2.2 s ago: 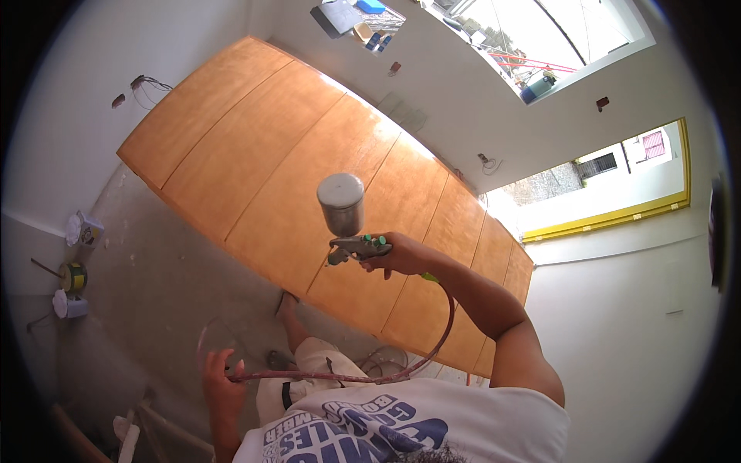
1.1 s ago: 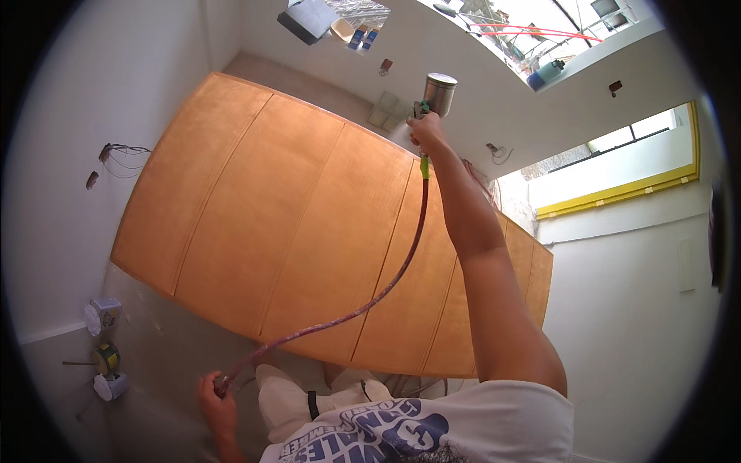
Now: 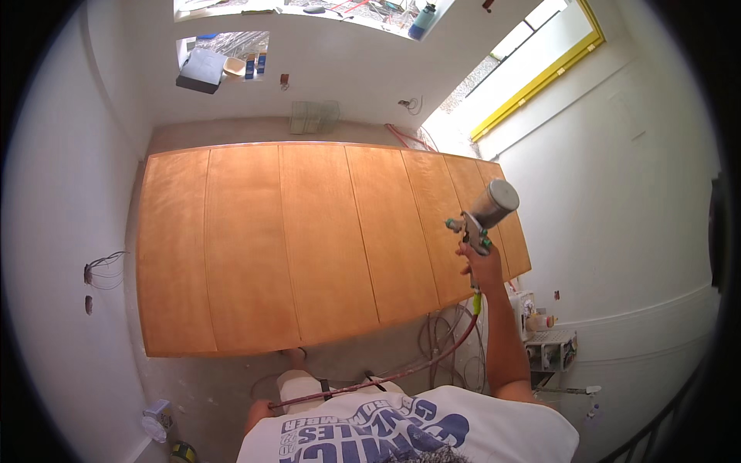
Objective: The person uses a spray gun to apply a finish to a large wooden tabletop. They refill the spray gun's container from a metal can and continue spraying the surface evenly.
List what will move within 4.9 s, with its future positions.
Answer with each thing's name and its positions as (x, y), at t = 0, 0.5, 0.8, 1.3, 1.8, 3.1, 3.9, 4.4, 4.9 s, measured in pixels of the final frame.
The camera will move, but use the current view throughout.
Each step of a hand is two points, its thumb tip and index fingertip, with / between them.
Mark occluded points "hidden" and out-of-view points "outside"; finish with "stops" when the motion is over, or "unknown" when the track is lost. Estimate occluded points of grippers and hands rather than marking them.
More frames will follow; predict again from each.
spray gun with metal cup: (479, 222) (507, 375) (526, 400) (542, 388) (568, 354) (561, 351) (533, 423) (512, 453) (511, 459)
red air hose: (417, 368) (381, 411) (499, 457) (524, 355) (529, 333) (541, 389) (507, 443) (502, 454) (509, 460)
left hand: (273, 411)/(274, 404) (331, 395)/(335, 387) (484, 400)/(482, 387) (552, 394)/(551, 369) (578, 358)/(574, 337) (552, 366)/(546, 360) (516, 439)/(513, 430) outside/(492, 460) outside
right hand: (462, 246)/(463, 243) (495, 394)/(495, 384) (511, 415)/(512, 408) (526, 399)/(525, 394) (549, 369)/(548, 365) (562, 364)/(556, 361) (536, 426)/(528, 421) (518, 449)/(511, 443) (521, 456)/(513, 453)

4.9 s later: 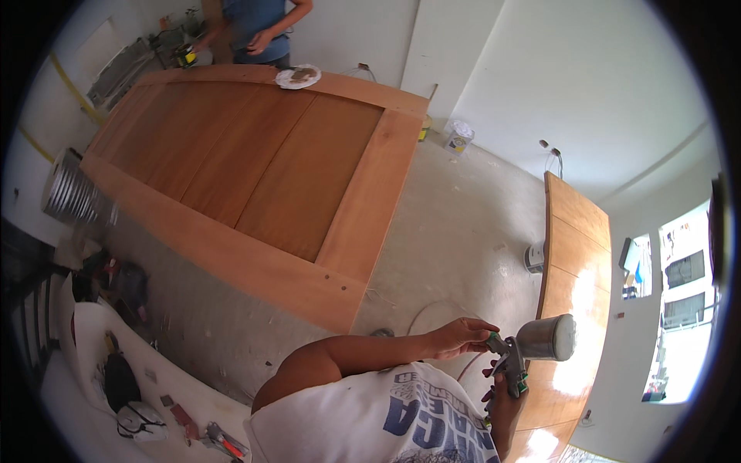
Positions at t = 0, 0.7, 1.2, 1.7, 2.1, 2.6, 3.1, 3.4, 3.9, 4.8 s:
spray gun with metal cup: (521, 350) (518, 373) (516, 375) (531, 382) (534, 379) (534, 384) (532, 393) (525, 386) (541, 412) (570, 444)
red air hose: (465, 368) (473, 384) (548, 337) (484, 396) (512, 422) (503, 441) (496, 450) (499, 437) (484, 425) (463, 457)
left hand: (487, 333)/(498, 332) (490, 343)/(500, 348) (496, 340)/(501, 356) (510, 348)/(512, 354) (537, 389)/(570, 336) (539, 395)/(567, 347) (531, 404)/(564, 364) (540, 377)/(559, 344) (470, 380)/(486, 384) (440, 424)/(442, 441)
right hand: (498, 375)/(501, 366) (488, 389)/(496, 378) (499, 390)/(515, 373) (507, 392)/(508, 389) (501, 395)/(508, 383) (501, 399)/(515, 386) (497, 408)/(511, 393) (502, 395)/(508, 389) (522, 411)/(518, 412) (552, 445)/(549, 443)

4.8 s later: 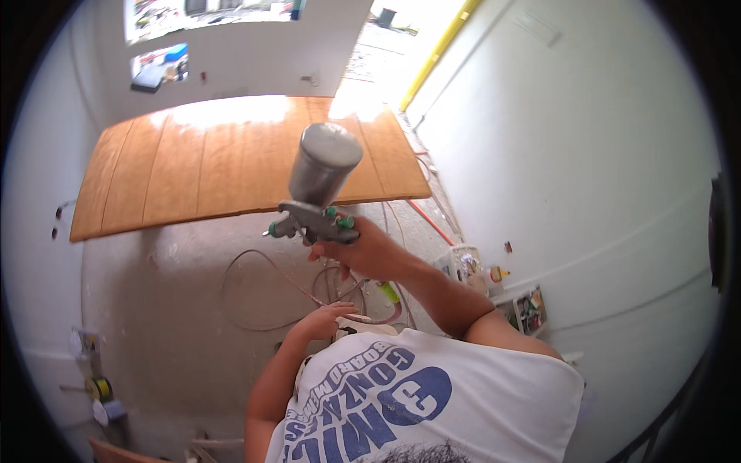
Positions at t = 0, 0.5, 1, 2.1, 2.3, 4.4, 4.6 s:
spray gun with metal cup: (315, 201) (571, 190) (590, 220) (362, 74) outside (352, 166) (374, 188)
red air hose: (365, 319) (471, 323) (498, 308) (455, 265) (342, 245) (371, 291) (380, 287)
left hand: (336, 327)/(355, 311) (374, 320)/(369, 317) (402, 296)/(398, 292) (364, 258)/(361, 244) (300, 281)/(297, 262) (335, 198)/(345, 182) (359, 211)/(367, 199)
right hand: (318, 245)/(317, 240) (555, 199)/(551, 199) (576, 219)/(577, 217) (361, 135)/(341, 134) outside (322, 216)/(324, 201) (347, 228)/(350, 212)

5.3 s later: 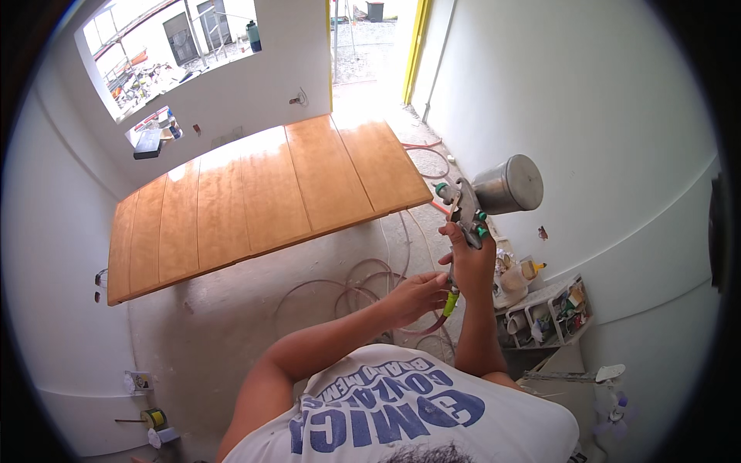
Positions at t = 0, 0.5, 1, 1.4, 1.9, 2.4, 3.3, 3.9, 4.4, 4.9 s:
spray gun with metal cup: (478, 203) (533, 212) (550, 215) (547, 214) (535, 205) (525, 206) (520, 218) (469, 240) (451, 276) (413, 298)
red air hose: (426, 331) (481, 315) (494, 305) (490, 305) (482, 302) (477, 304) (457, 303) (360, 293) (391, 269) (363, 277)
left hand: (441, 276)/(454, 282) (498, 274)/(502, 277) (507, 269)/(516, 275) (505, 267)/(512, 273) (499, 260)/(505, 267) (489, 261)/(499, 267) (432, 358)/(432, 343) (448, 272)/(443, 267) (420, 353)/(422, 346) (425, 306)/(398, 256)
right hand: (451, 224)/(449, 221) (514, 222)/(510, 221) (529, 222)/(528, 221) (527, 220)/(525, 220) (514, 215)/(514, 213) (506, 216)/(504, 214) (499, 233)/(501, 224) (452, 274)/(448, 264) (435, 306)/(441, 279) (405, 330)/(401, 317)

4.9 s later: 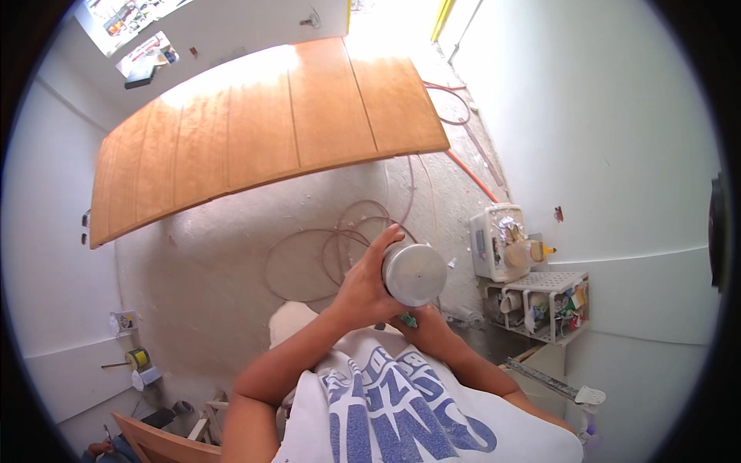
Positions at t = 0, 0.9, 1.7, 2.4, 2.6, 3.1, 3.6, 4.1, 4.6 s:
spray gun with metal cup: (408, 287) (198, 305) (106, 327) (129, 290) (119, 292) (156, 279) (261, 263) (295, 261) (310, 251)
red air hose: (347, 243) (209, 290) (227, 346) (283, 364) (270, 351) (347, 329) (427, 261) (440, 250) (445, 238)
left hand: (422, 305)/(397, 230) (194, 308)/(174, 276) (102, 321)/(98, 312) (129, 285)/(124, 269) (118, 289)/(114, 274) (151, 269)/(147, 258) (270, 252)/(245, 241) (312, 251)/(279, 242) (327, 244)/(291, 231)
right hand: (390, 321)/(389, 303) (225, 357)/(230, 325) (363, 345)/(370, 341) (402, 389)/(411, 390) (410, 399)/(418, 400) (464, 340)/(473, 333) (428, 306)/(428, 300) (450, 275)/(447, 277) (454, 245)/(459, 236)

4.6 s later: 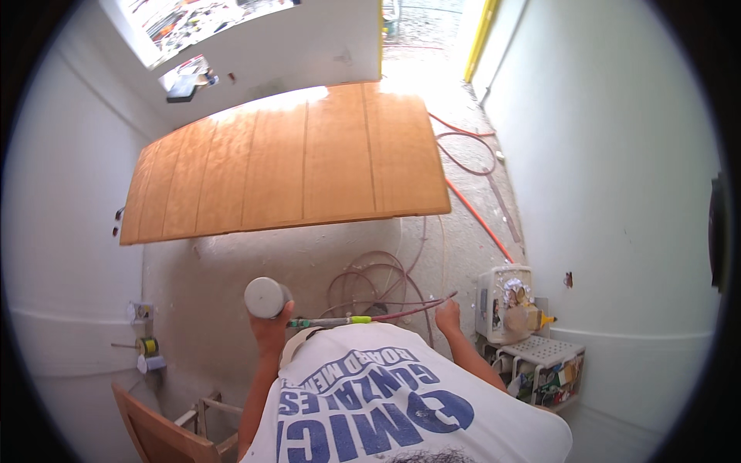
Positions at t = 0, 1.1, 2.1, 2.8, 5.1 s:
spray gun with metal cup: (278, 308) (215, 303) (141, 329) (122, 344) (89, 363)
red air hose: (417, 309) (370, 338) (262, 420) (185, 365) (105, 296)
left hand: (292, 305)/(267, 289) (226, 300)/(211, 281) (137, 324)/(135, 313) (125, 339)/(117, 333) (89, 360)/(86, 362)
right hand: (439, 310)/(447, 301) (407, 328)/(410, 312) (508, 446)/(520, 441) (333, 367)/(337, 355) (116, 271)/(117, 269)

